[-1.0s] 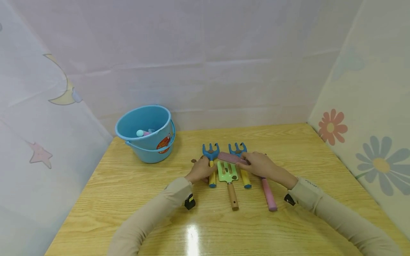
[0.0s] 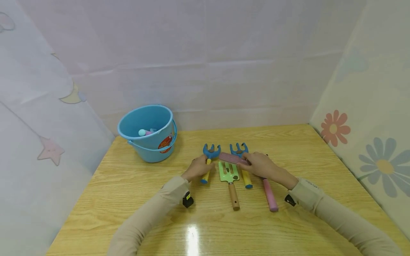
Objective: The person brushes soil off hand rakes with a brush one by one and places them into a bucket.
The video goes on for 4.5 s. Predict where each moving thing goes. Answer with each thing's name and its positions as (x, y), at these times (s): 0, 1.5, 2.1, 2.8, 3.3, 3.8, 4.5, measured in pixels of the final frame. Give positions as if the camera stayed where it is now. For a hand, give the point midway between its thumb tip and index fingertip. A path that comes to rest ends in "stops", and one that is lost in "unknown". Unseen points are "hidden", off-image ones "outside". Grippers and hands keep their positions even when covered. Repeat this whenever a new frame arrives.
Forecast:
pink brush: (236, 159) (235, 159) (234, 159) (231, 158) (227, 156) (220, 154) (219, 155)
blue hand rake with yellow handle: (208, 163) (205, 163) (204, 162) (201, 164) (199, 166) stops
left hand: (217, 165) (213, 165) (212, 165) (208, 167) stops
right hand: (246, 166) (245, 167) (244, 166) (241, 165) (237, 163) (229, 162) (229, 162)

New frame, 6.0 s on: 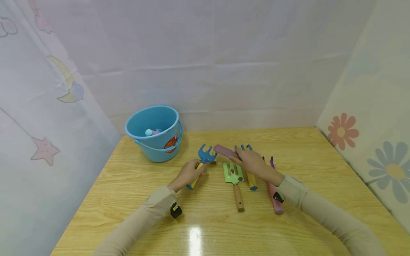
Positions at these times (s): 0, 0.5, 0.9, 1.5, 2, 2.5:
pink brush: (230, 154) (233, 152) (237, 151) (240, 155) stops
blue hand rake with yellow handle: (201, 166) (201, 165) (199, 164) (197, 163) (196, 157) (192, 152)
left hand: (210, 168) (210, 166) (209, 167) (206, 164) (204, 159) (201, 156)
right hand: (238, 161) (242, 158) (247, 158) (249, 161) stops

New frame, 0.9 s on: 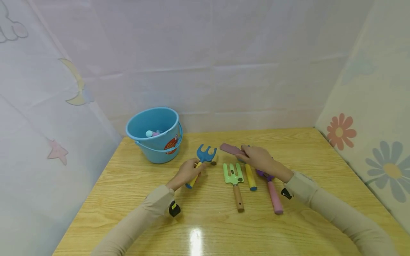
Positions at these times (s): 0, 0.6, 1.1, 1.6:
blue hand rake with yellow handle: (199, 165) (197, 164) (196, 158) (191, 153)
left hand: (208, 167) (206, 165) (204, 160) (200, 157)

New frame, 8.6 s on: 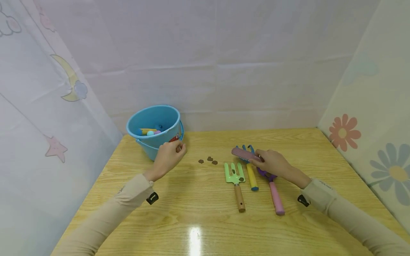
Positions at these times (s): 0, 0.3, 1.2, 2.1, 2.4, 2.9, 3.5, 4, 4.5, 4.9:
pink brush: (248, 156) (247, 156) (245, 157) (245, 157) (244, 158) (244, 157) (243, 157) (242, 158) stops
green hand rake with wooden handle: (237, 185) (237, 185) (237, 185) (237, 185) (237, 185) (237, 185) (229, 183) (226, 181) (224, 180) (221, 176)
left hand: (188, 149) (197, 155) (222, 180) (241, 195) (242, 195) (241, 195) (233, 189) (229, 187) (227, 185) (225, 183)
right hand: (260, 163) (257, 163) (256, 164) (256, 164) (255, 164) (254, 163) (254, 164) (253, 164) stops

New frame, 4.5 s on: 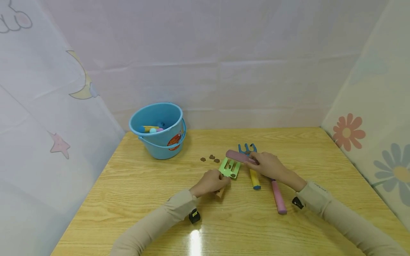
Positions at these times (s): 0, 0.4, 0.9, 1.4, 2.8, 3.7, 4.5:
green hand rake with wooden handle: (226, 178) (223, 174) (220, 173) (220, 173) (214, 169) (215, 169) (209, 163)
left hand: (229, 184) (227, 181) (224, 179) (224, 179) (219, 175) (219, 174) (214, 171)

